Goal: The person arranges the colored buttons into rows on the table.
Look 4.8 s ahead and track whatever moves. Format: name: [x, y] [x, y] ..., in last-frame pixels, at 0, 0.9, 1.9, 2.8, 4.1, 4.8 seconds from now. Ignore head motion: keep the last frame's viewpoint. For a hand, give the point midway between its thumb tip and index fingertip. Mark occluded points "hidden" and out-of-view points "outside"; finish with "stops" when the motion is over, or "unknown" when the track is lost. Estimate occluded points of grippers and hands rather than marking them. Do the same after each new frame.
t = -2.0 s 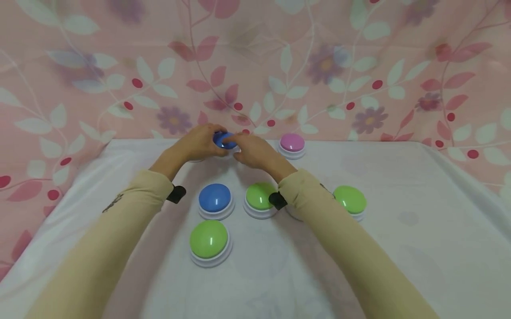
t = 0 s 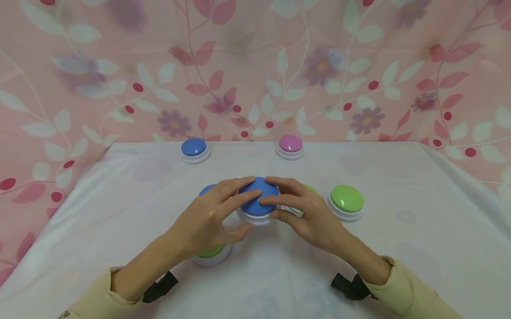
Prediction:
blue button with white base: [259, 200] [260, 236] [260, 243] stops
left hand: [253, 213] [254, 242] [255, 249] [244, 220] [184, 120] [188, 146]
right hand: [264, 212] [267, 246] [268, 252] [259, 237] [226, 129] [200, 149]

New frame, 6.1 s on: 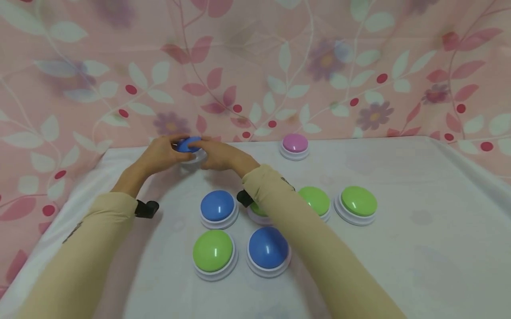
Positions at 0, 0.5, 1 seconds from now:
blue button with white base: [190, 150] [192, 131] [197, 107]
left hand: [189, 147] [189, 128] [194, 104]
right hand: [191, 156] [189, 136] [194, 115]

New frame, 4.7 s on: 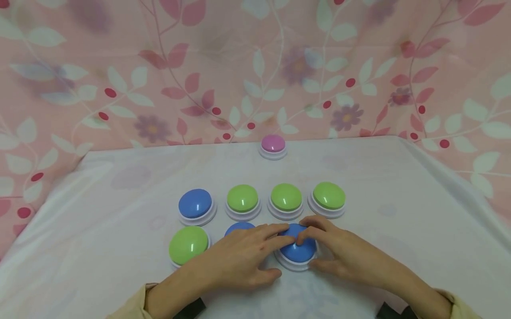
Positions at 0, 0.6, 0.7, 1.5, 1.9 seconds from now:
right hand: [302, 258] [300, 258] [301, 258] [300, 255] [317, 220]

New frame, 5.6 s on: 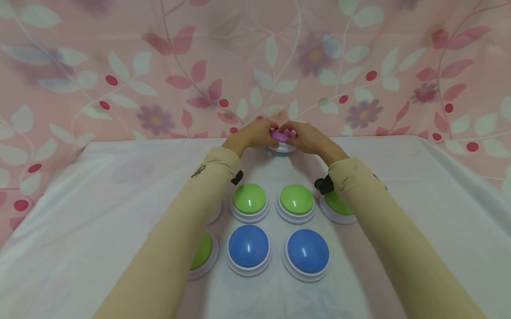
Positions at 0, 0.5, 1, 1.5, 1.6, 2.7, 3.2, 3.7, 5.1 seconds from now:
pink button with white base: [282, 139] [284, 133] [290, 131] [294, 128] [294, 130] [325, 187] [358, 222] [373, 252] [367, 259]
left hand: [277, 136] [279, 131] [284, 127] [287, 129] [287, 131] [318, 197] [346, 229] [359, 266] [351, 269]
right hand: [282, 136] [283, 129] [291, 125] [299, 122] [299, 123] [327, 189] [365, 229] [377, 263] [366, 256]

